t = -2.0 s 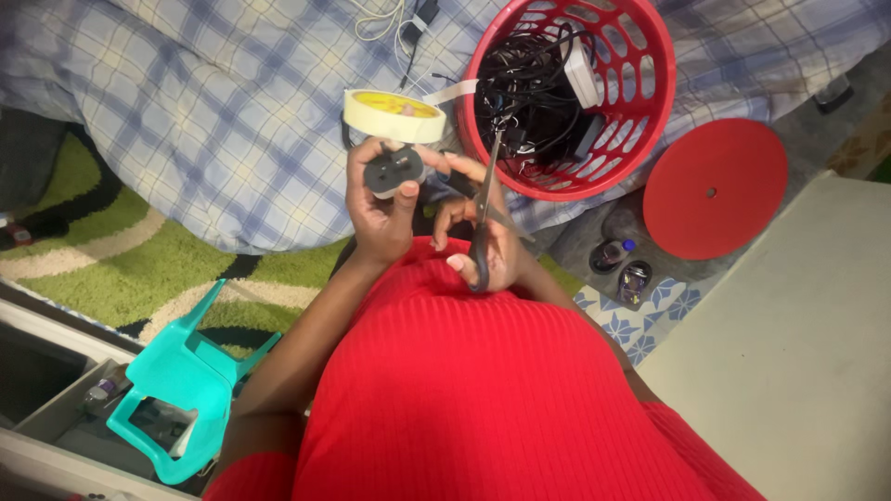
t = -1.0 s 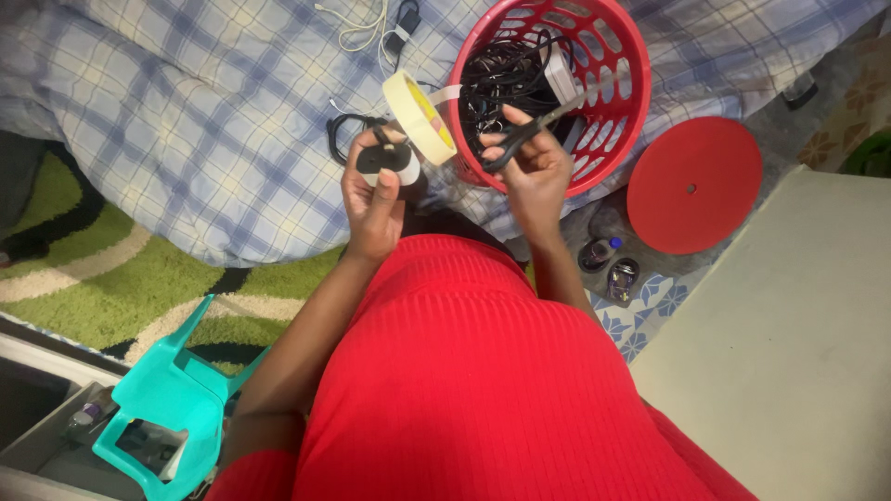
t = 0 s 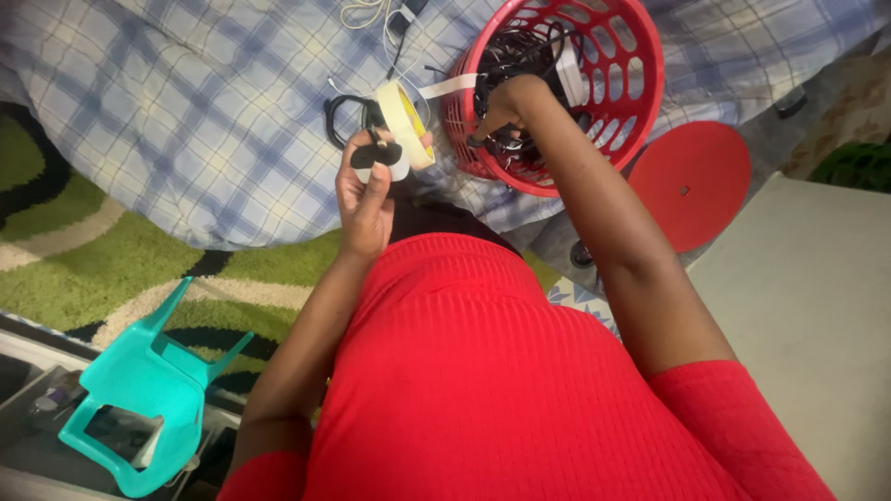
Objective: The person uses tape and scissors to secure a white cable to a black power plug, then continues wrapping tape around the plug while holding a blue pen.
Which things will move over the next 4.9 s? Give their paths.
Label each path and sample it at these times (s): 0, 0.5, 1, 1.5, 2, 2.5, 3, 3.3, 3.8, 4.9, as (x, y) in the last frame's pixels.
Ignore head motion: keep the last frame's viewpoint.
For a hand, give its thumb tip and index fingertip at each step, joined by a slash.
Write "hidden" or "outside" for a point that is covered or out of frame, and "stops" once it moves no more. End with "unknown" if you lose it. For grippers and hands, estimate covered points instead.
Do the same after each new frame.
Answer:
roll of masking tape: (405, 124) (404, 125) (408, 130) (434, 131) (435, 125) (429, 126) (417, 110) (415, 119) (439, 126) (495, 155)
black power plug adapter: (379, 161) (378, 161) (384, 163) (407, 157) (408, 150) (400, 149) (388, 141) (385, 147) (405, 150) (477, 208)
dark-handled scissors: (482, 122) (473, 113) (532, 145) (489, 183) (492, 165) (488, 182) (463, 189) (470, 168) hidden hidden
left hand: (380, 168)/(388, 138) (379, 167)/(388, 138) (383, 167)/(390, 141) (409, 161)/(414, 141) (410, 151)/(416, 135) (401, 150)/(405, 132) (383, 138)/(389, 122) (379, 141)/(385, 124) (393, 147)/(413, 127) (491, 231)/(490, 193)
right hand: (476, 145)/(516, 135) (450, 126)/(486, 114) (527, 153)/(529, 132) (480, 165)/(480, 173) (500, 151)/(497, 149) (483, 172)/(488, 167) (466, 180)/(465, 176) (461, 166)/(462, 144) (478, 150)/(476, 141) (524, 143)/(536, 145)

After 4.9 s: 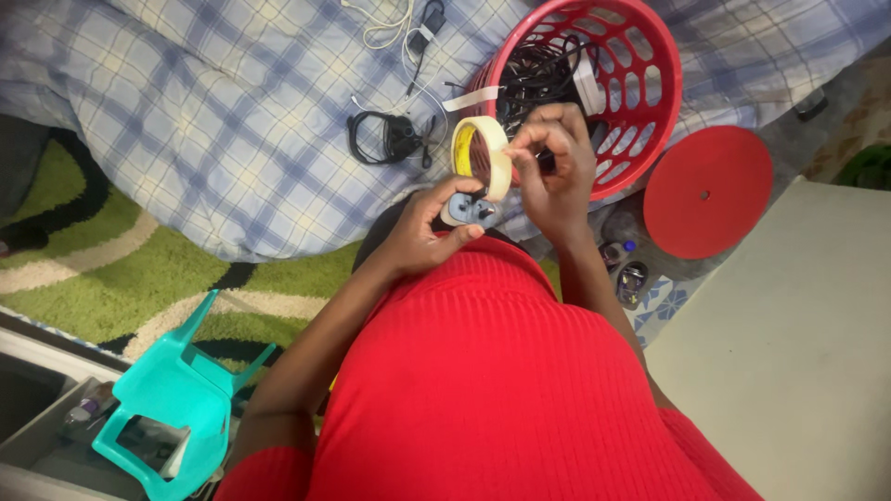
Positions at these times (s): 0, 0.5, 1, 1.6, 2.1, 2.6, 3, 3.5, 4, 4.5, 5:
roll of masking tape: (482, 156) (508, 178) (488, 218) (494, 229) (485, 224) (485, 222) (485, 221) (474, 179) (477, 155) (478, 164) (512, 152)
black power plug adapter: (466, 209) (438, 171) (469, 184) (489, 197) (498, 195) (473, 182) (491, 197) (435, 159) (423, 158) (430, 171) (453, 171)
left hand: (479, 231)/(479, 194) (462, 185)/(445, 149) (460, 201)/(464, 135) (473, 181)/(471, 128) (487, 184)/(483, 137) (491, 199)/(491, 163) (483, 191)/(478, 145) (438, 173)/(432, 113) (438, 176)/(406, 126) (445, 186)/(415, 137) (457, 207)/(436, 137)
right hand: (509, 144)/(520, 146) (540, 221)/(554, 214) (511, 224)/(520, 212) (506, 220)/(523, 209) (508, 206)/(524, 198) (504, 208)/(524, 192) (496, 174)/(521, 152) (458, 186)/(463, 169) (459, 174)/(475, 181) (460, 176)/(469, 181) (482, 175)/(491, 166)

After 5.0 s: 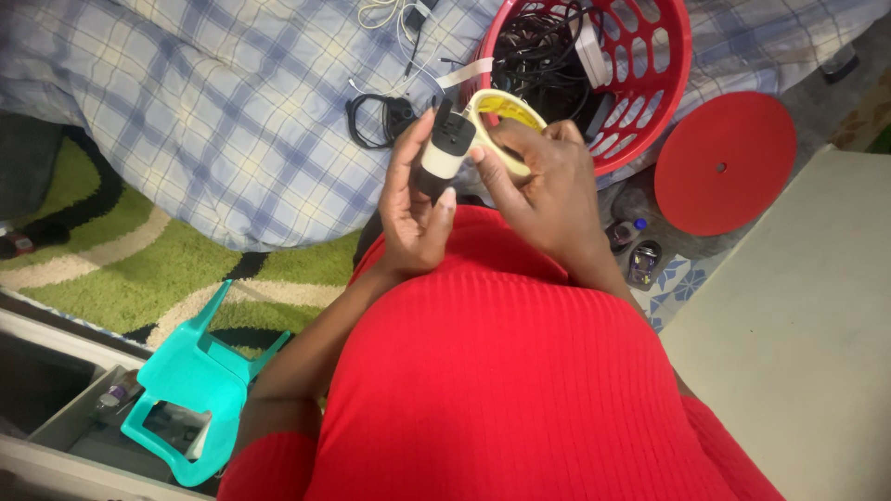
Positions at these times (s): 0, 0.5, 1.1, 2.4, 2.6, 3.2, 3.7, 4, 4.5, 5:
roll of masking tape: (505, 129) (498, 124) (487, 133) (487, 132) (488, 132) (481, 141) (484, 141) (481, 144) (475, 146) (476, 158)
black power plug adapter: (444, 153) (445, 154) (416, 144) (420, 161) (421, 164) (424, 175) (429, 175) (428, 167) (417, 167) (419, 167)
left hand: (450, 191)/(424, 118) (479, 166)/(427, 129) (405, 156)/(373, 112) (413, 184)/(402, 143) (408, 185)/(408, 144) (406, 190)/(415, 152) (403, 186)/(424, 150) (396, 165)/(436, 146) (432, 193)/(421, 141) (418, 189)/(420, 140)
right hand: (474, 155)/(484, 146) (468, 164)/(480, 137) (443, 157)/(468, 146) (447, 181)/(474, 165) (449, 184)/(480, 166) (450, 200)/(480, 168) (455, 195)/(476, 165) (445, 192)/(472, 168) (438, 197)/(463, 171) (447, 192)/(468, 169)

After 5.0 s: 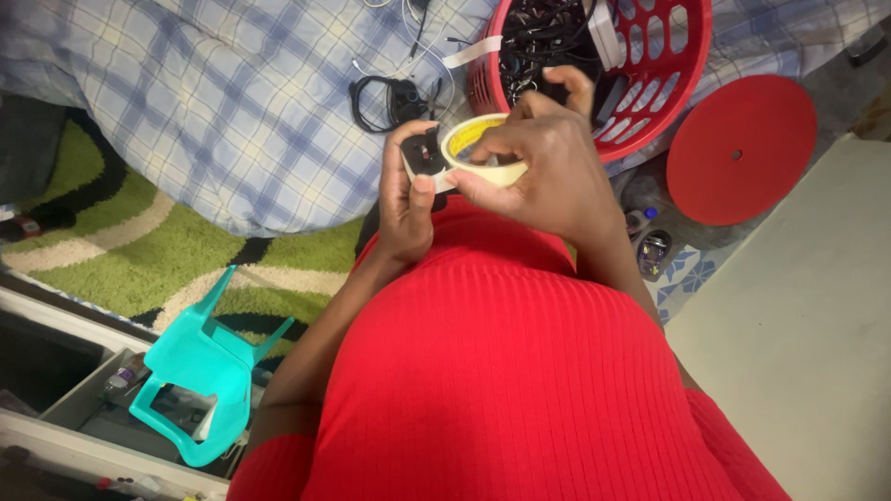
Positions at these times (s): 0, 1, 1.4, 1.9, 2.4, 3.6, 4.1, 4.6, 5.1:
roll of masking tape: (484, 147) (417, 77) (414, 70) (403, 77) (420, 38) (590, 13) (571, 3) (596, 26) outside
black power plug adapter: (425, 157) (377, 98) (381, 91) (366, 99) (369, 67) (518, 22) (500, 32) (514, 46) (492, 21)
dark-handled scissors: hidden hidden (432, 142) (430, 131) (424, 184) (548, 236) (619, 106) (657, 26) (619, 95)
left hand: (424, 181)/(426, 128) (393, 92)/(376, 79) (391, 86)/(376, 70) (376, 94)/(363, 80) (383, 67)/(367, 41) (531, 28)/outside (504, 23)/outside (519, 43)/(526, 15) (501, 12)/outside
right hand: (454, 184)/(477, 159) (443, 164)/(446, 159) (427, 144)/(433, 131) (425, 139)/(432, 119) (430, 174)/(437, 147) (566, 263)/(551, 239) (584, 123)/(599, 88) (593, 24)/(635, 1) (600, 88)/(601, 69)

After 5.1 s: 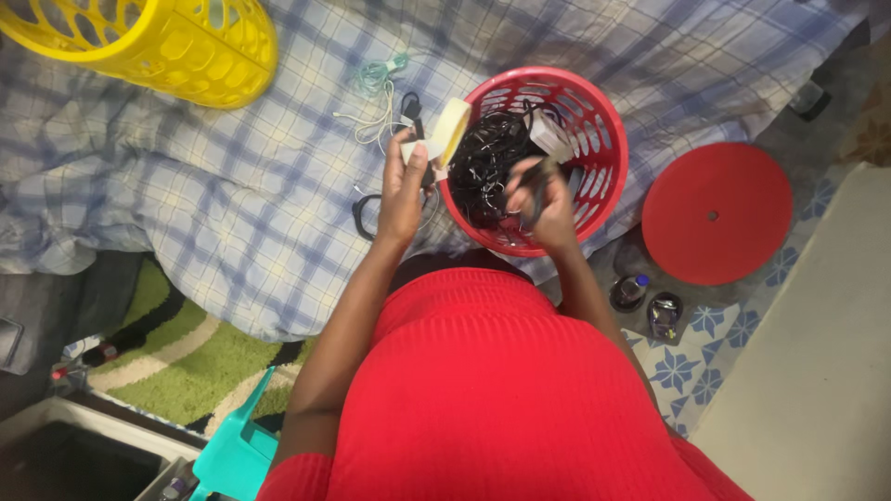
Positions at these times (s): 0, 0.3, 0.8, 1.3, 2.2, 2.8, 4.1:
roll of masking tape: (451, 131) (461, 134) (476, 129) (486, 134) (500, 146) (502, 145) (452, 150)
black power plug adapter: (416, 153) (419, 150) (426, 158) (432, 164) (441, 171) (443, 178) (413, 173)
dark-handled scissors: (537, 185) (479, 223) (463, 211) (463, 207) (470, 216) (468, 218) (605, 233)
left hand: (418, 148)/(421, 132) (421, 146)/(421, 125) (424, 159)/(436, 135) (427, 163)/(441, 130) (430, 172)/(450, 126) (430, 183)/(452, 127) (395, 170)/(422, 127)
right hand: (518, 183)/(519, 168) (485, 256)/(455, 247) (468, 236)/(438, 227) (470, 239)/(441, 220) (476, 254)/(451, 235) (472, 260)/(452, 240) (610, 222)/(606, 229)

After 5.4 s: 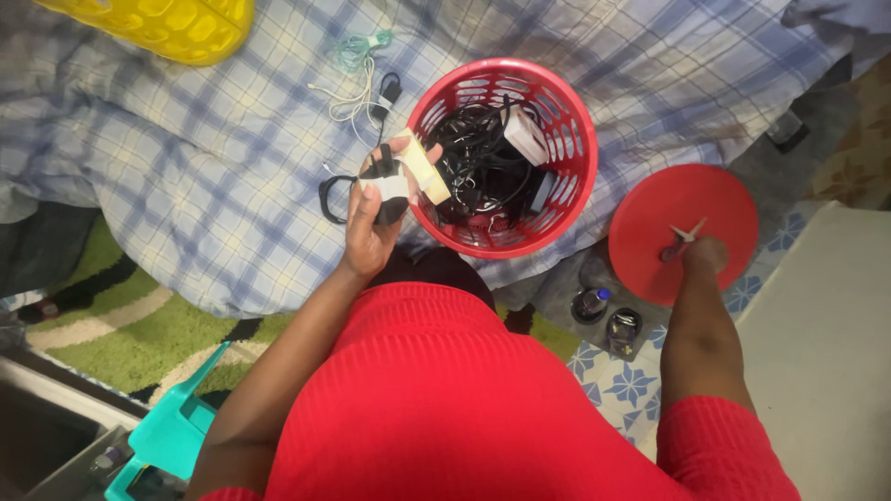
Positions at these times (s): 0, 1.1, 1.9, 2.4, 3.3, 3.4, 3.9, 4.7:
roll of masking tape: (422, 166) (426, 175) (400, 195) (412, 188) (398, 185) (401, 186) (417, 178) (390, 187)
black power plug adapter: (386, 188) (332, 202) (340, 240) (310, 196) (358, 209) (360, 211) (376, 211) (375, 225)
dark-handled scissors: (682, 241) (569, 272) stops
left hand: (368, 186)/(403, 141) (314, 221)/(337, 153) (317, 282)/(334, 173) (327, 219)/(308, 164) (329, 226)/(347, 189) (332, 228)/(346, 188) (341, 220)/(351, 193) (325, 223)/(315, 185)
right hand: (666, 237)/(691, 245) (431, 184)/(471, 141) (361, 223)/(425, 159) (363, 238)/(367, 203) (400, 211)/(380, 190) (404, 207)/(381, 190) (381, 227)/(392, 195) (375, 247)/(374, 213)

